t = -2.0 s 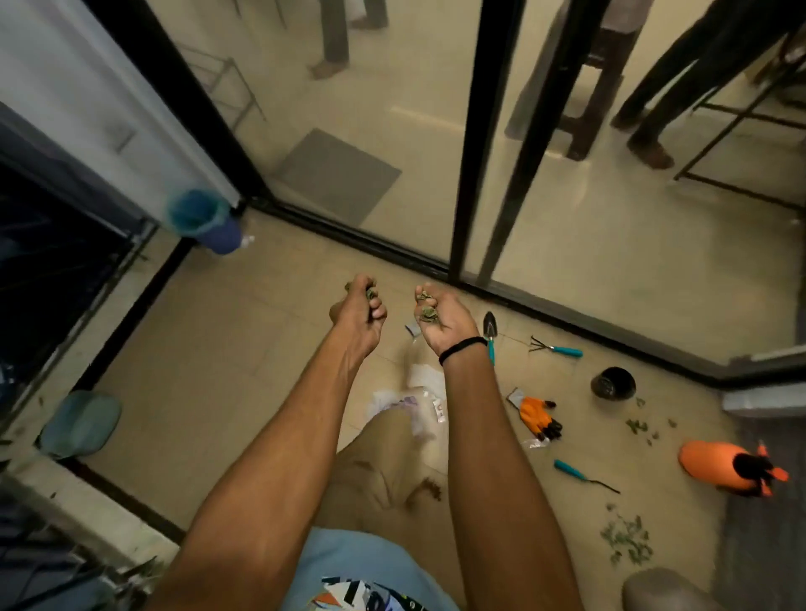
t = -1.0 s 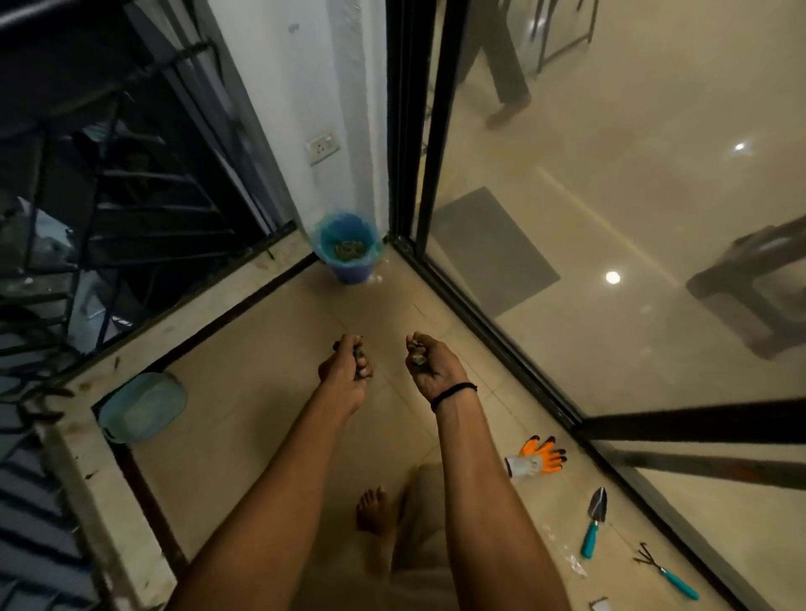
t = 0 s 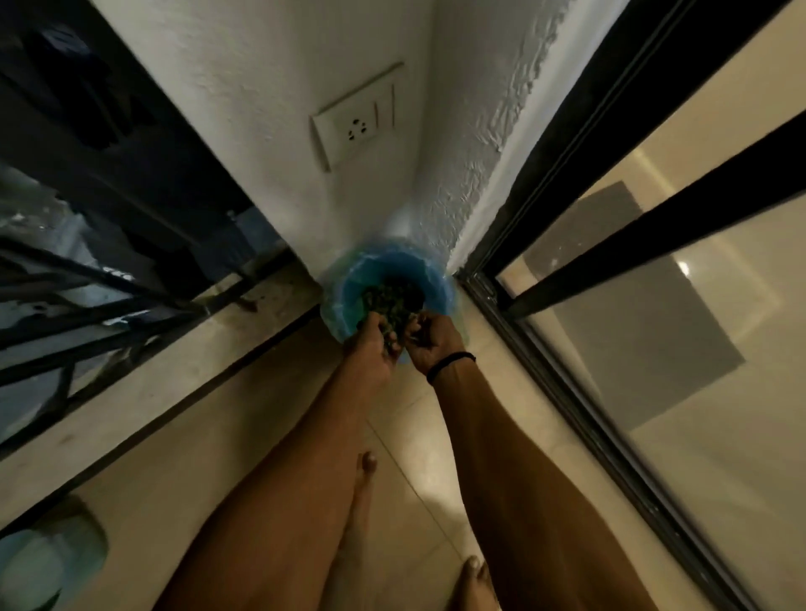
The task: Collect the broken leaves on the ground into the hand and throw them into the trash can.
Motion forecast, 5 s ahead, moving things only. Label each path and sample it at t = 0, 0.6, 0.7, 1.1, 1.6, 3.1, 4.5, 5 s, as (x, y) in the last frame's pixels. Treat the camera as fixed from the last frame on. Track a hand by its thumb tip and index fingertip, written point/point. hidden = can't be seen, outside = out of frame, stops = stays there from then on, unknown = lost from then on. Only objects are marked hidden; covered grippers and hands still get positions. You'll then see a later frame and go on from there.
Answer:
handful of broken green leaves: (389, 333) (382, 295) (382, 295) hidden hidden hidden hidden hidden
handful of broken green leaves: (414, 328) (393, 294) (393, 294) hidden hidden hidden hidden hidden
left hand: (383, 314)/(387, 320) (357, 286)/(368, 301) (359, 283)/(369, 300) (433, 267)/(458, 309) unknown
right hand: (419, 315)/(413, 316) (420, 316)/(411, 314) (418, 319)/(412, 314) (568, 357)/(566, 347) unknown

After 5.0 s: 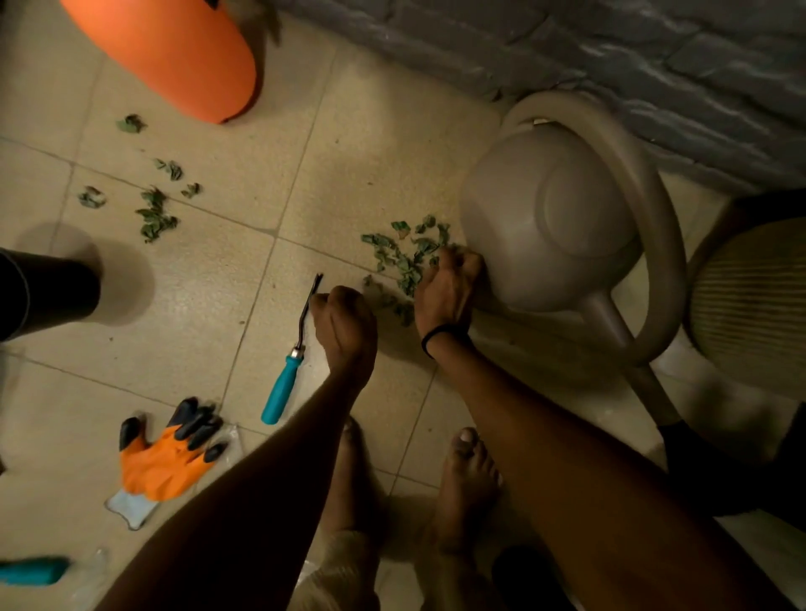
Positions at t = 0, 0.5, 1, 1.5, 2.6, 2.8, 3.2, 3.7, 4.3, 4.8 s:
large bunch of broken green leaves: (409, 258) (415, 247) (403, 258) (407, 286) (409, 302) (410, 302) (393, 279) (399, 285) (413, 299) (397, 289)
left hand: (350, 303)/(359, 302) (410, 247)/(378, 235) (365, 259)/(365, 245) (419, 223)/(397, 221) (439, 231)/(417, 217) (419, 219)/(410, 221) (339, 283)/(355, 290) (358, 272)/(362, 274) (394, 258)/(381, 258) (343, 302)/(346, 296)
right hand: (432, 268)/(440, 256) (428, 275)/(430, 270) (420, 246)/(434, 234) (438, 285)/(429, 285) (445, 294)/(444, 289) (436, 291)/(440, 284) (439, 252)/(452, 247) (427, 313)/(434, 298) (410, 328)/(413, 328) (427, 310)/(442, 299)

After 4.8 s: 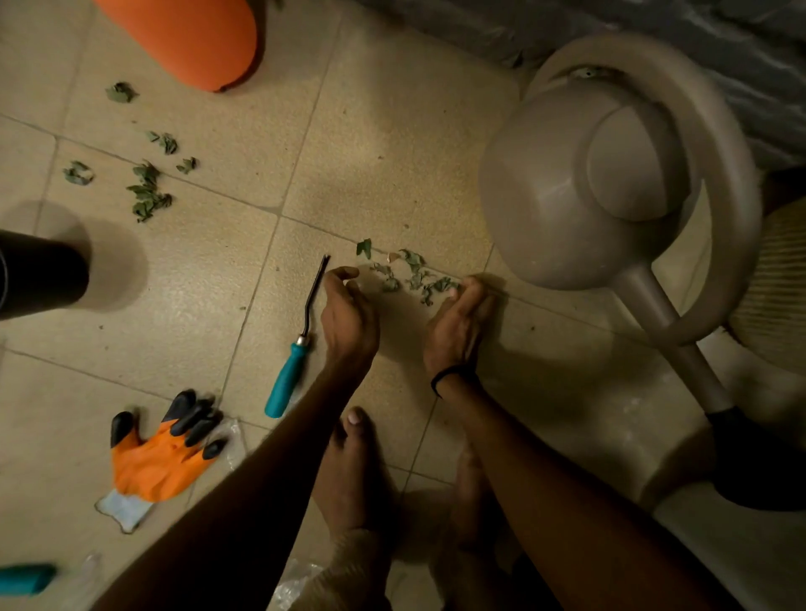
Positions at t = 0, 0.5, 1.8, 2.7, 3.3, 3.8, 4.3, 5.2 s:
large bunch of broken green leaves: (409, 272) (403, 270) (445, 310) (486, 331) (513, 346) (520, 343) (513, 347) (551, 375)
left hand: (353, 284)/(356, 278) (396, 291)/(382, 267) (359, 296)/(361, 287) (375, 305)/(364, 285) (398, 335)/(390, 335) (477, 347)/(479, 311) (472, 344)/(472, 346) (504, 356)/(497, 352)
right hand: (443, 294)/(458, 282) (440, 292)/(443, 289) (473, 292)/(466, 304) (495, 316)/(501, 304) (535, 333)/(523, 341) (532, 338)/(532, 338) (502, 352)/(532, 334) (547, 383)/(558, 373)

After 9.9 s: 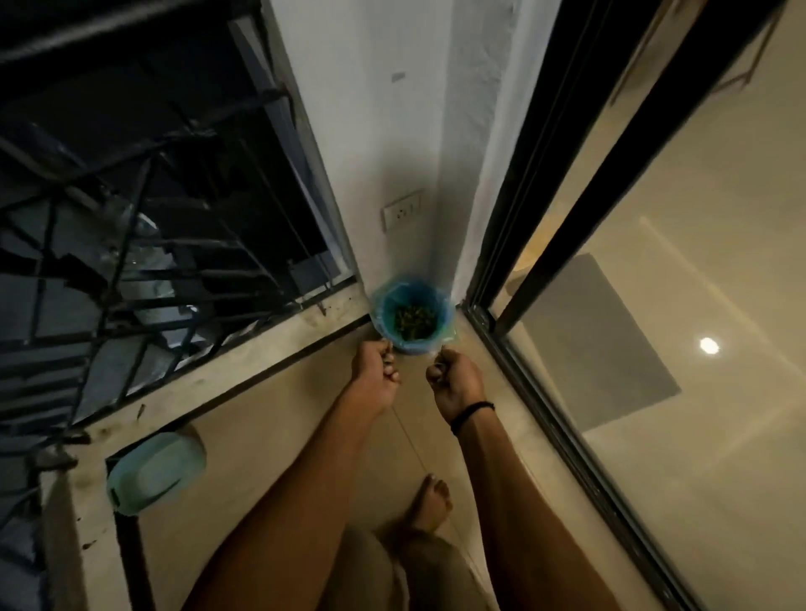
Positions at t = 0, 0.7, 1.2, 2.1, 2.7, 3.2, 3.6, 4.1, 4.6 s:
large bunch of broken green leaves: (437, 370) (411, 301) (411, 301) hidden hidden hidden hidden hidden hidden
left hand: (386, 350)/(390, 348) (388, 294)/(400, 306) (384, 264)/(400, 282) outside outside unknown
right hand: (439, 359)/(441, 350) (441, 306)/(420, 308) (432, 305)/(428, 301) outside unknown

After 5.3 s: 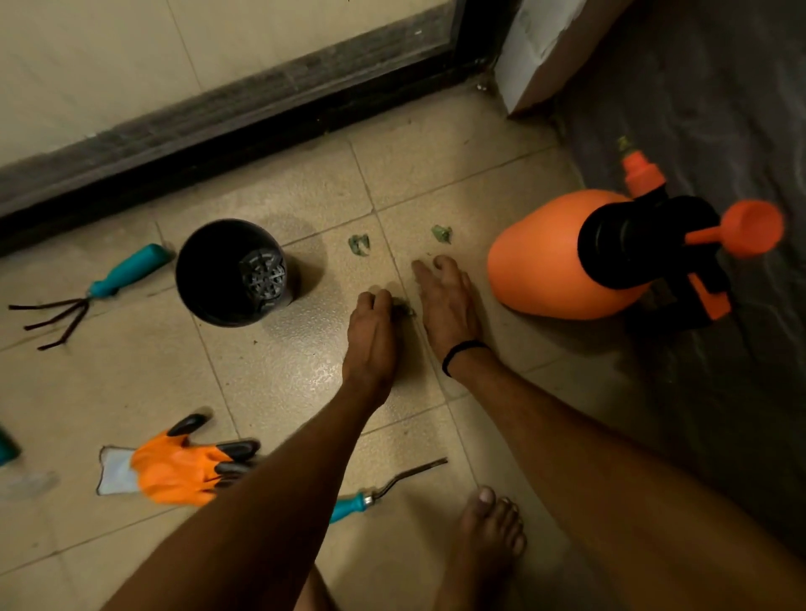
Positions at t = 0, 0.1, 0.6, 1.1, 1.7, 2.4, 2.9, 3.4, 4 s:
small bunch of broken green leaves: (401, 306) (390, 299) (363, 273) (372, 240) hidden hidden hidden hidden hidden
left hand: (387, 306)/(398, 316) (380, 307)/(387, 311) (361, 273)/(375, 287) (378, 234)/(357, 229) (356, 351)/(359, 338) outside unknown
right hand: (429, 297)/(421, 275) (427, 303)/(417, 294) (440, 239)/(438, 221) (419, 305)/(407, 299) (431, 356)/(423, 352) outside unknown

